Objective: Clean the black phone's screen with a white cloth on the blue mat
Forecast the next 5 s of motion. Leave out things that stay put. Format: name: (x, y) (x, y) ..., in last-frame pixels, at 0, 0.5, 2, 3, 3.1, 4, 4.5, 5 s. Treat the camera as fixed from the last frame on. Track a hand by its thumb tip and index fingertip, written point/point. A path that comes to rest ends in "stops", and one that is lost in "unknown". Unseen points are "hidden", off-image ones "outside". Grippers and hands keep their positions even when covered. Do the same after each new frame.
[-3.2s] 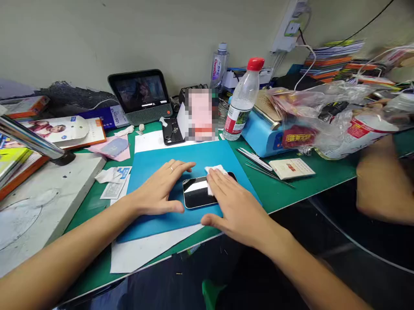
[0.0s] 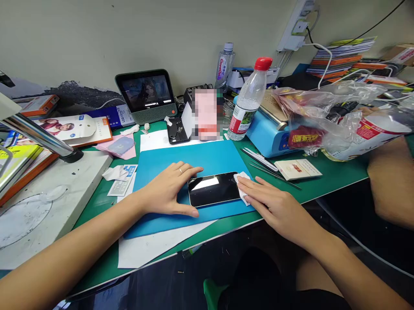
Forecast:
white cleaning cloth: (243, 186) (246, 191) (228, 170) (212, 151) stops
left hand: (201, 218)/(205, 170) (200, 214)/(205, 173) (202, 212)/(193, 172) (194, 206)/(197, 170) (194, 205)/(198, 169) (194, 205)/(201, 164) (194, 203)/(199, 166) (197, 204)/(201, 161)
right hand: (248, 196)/(232, 182) (242, 210)/(236, 185) (231, 173)/(222, 168) (194, 179)/(191, 183) (194, 178)/(192, 185) (194, 175)/(191, 181) (190, 190)/(189, 183) (199, 205)/(184, 174)

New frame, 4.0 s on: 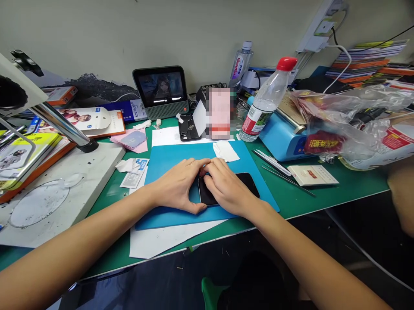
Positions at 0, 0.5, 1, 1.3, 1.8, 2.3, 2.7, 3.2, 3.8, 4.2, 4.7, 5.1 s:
white cleaning cloth: (225, 152) (225, 152) (225, 152) (225, 152) (225, 152) (223, 152) (262, 173) (249, 191) (214, 183) (230, 195) (232, 178) (226, 189)
clear glass screen protector: (228, 189) (228, 188) (229, 186) (219, 162) (216, 160) (201, 154) (204, 158) stops
left hand: (204, 204)/(214, 163) (205, 202)/(212, 165) (208, 203)/(214, 160) (212, 193)/(205, 143) (208, 179)/(205, 145) (195, 162)/(186, 137) (198, 167)/(193, 147) (209, 216)/(221, 165) (208, 223)/(221, 161) (206, 217)/(220, 161) (207, 225)/(220, 161) (208, 222)/(221, 165)
right hand: (206, 174)/(202, 180) (202, 189)/(200, 182) (211, 204)/(197, 173) (234, 162)/(224, 117) (237, 165)/(236, 127) (220, 158)/(221, 159) (269, 172)/(268, 174) (243, 222)/(236, 189) (190, 244)/(200, 182) (216, 261)/(214, 200) (203, 225)/(217, 176) (211, 237)/(211, 193)

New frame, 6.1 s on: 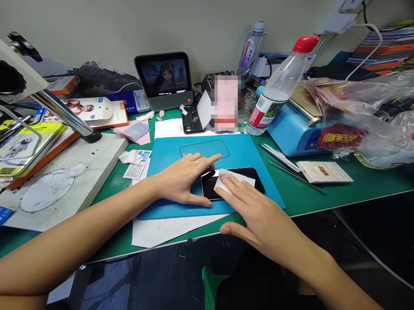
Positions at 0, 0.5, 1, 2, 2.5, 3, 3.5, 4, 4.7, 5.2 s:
white cleaning cloth: (233, 183) (226, 182) (218, 185) (222, 181) (223, 176) (223, 181) (248, 175) (260, 178) stops
left hand: (212, 206)/(225, 154) (211, 218)/(226, 154) (213, 215)/(226, 164) (216, 212)/(228, 165) (212, 221)/(228, 165) (212, 211)/(232, 166) (212, 204)/(230, 167) stops
right hand: (216, 224)/(214, 186) (199, 233)/(205, 183) (188, 243)/(194, 186) (188, 222)/(192, 179) (189, 242)/(193, 178) (196, 227)/(198, 182) (222, 208)/(226, 172) (239, 202)/(245, 173) (234, 199)/(243, 170) (233, 205)/(243, 174)

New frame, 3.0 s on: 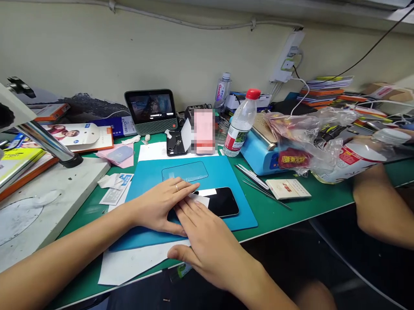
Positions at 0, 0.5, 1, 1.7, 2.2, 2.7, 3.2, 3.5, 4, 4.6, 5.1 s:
white cleaning cloth: (197, 202) (219, 195) (230, 197) (232, 196) (232, 199) (233, 210) (207, 198) (193, 205) (229, 214) (196, 199) (228, 217)
left hand: (187, 234)/(204, 187) (187, 227)/(203, 188) (188, 225)/(202, 189) (188, 225)/(203, 189) (188, 225)/(202, 189) (188, 225)/(202, 189) (181, 251)/(199, 180) (172, 266)/(199, 180) (188, 233)/(195, 176) (178, 206)/(191, 168) (184, 209)/(198, 177)
right hand: (167, 254)/(174, 205) (195, 230)/(202, 194) (212, 223)/(218, 193) (207, 220)/(217, 191) (206, 227)/(217, 194) (204, 242)/(218, 205) (168, 250)/(188, 196) (154, 269)/(168, 207) (214, 265)/(215, 211) (151, 258)/(177, 198) (221, 247)/(210, 221)

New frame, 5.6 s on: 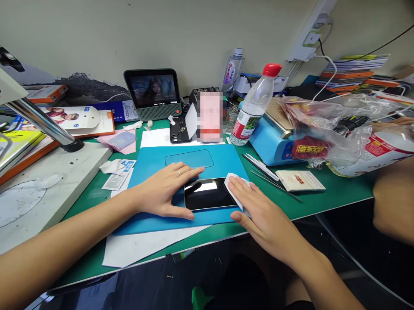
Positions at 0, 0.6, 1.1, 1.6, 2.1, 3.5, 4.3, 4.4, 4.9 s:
white cleaning cloth: (237, 189) (192, 189) (218, 207) (241, 193) (203, 182) (204, 185) (240, 209) (240, 205) (202, 185)
left hand: (194, 220)/(207, 169) (184, 234)/(204, 165) (191, 225)/(206, 171) (191, 226)/(207, 172) (181, 221)/(205, 164) (188, 218)/(204, 168) (192, 225)/(206, 173) (193, 223)/(207, 173) (180, 216)/(204, 165)
right hand: (228, 214)/(224, 182) (163, 249)/(170, 192) (205, 262)/(201, 208) (228, 227)/(228, 187) (169, 228)/(184, 179) (166, 231)/(184, 181) (226, 247)/(223, 201) (230, 237)/(227, 194) (171, 227)/(184, 181)

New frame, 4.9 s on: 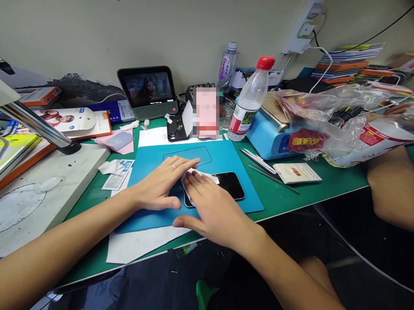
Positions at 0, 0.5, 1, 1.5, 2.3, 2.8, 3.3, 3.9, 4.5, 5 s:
white cleaning cloth: (201, 180) (223, 203) (207, 181) (227, 202) (192, 183) (218, 208) (228, 175) (197, 179) (241, 204) (232, 184)
left hand: (180, 210)/(202, 160) (189, 211)/(205, 166) (190, 205)/(202, 162) (194, 215)/(206, 170) (187, 204)/(202, 158) (193, 208)/(205, 167) (193, 219)/(206, 165) (187, 211)/(204, 166) (194, 212)/(206, 173) (193, 218)/(206, 168)
right hand: (172, 221)/(183, 177) (208, 250)/(208, 199) (182, 218)/(191, 176) (216, 234)/(215, 193) (159, 236)/(169, 184) (203, 249)/(202, 201) (214, 202)/(216, 173) (169, 221)/(180, 180) (227, 234)/(222, 198) (214, 204)/(221, 173)

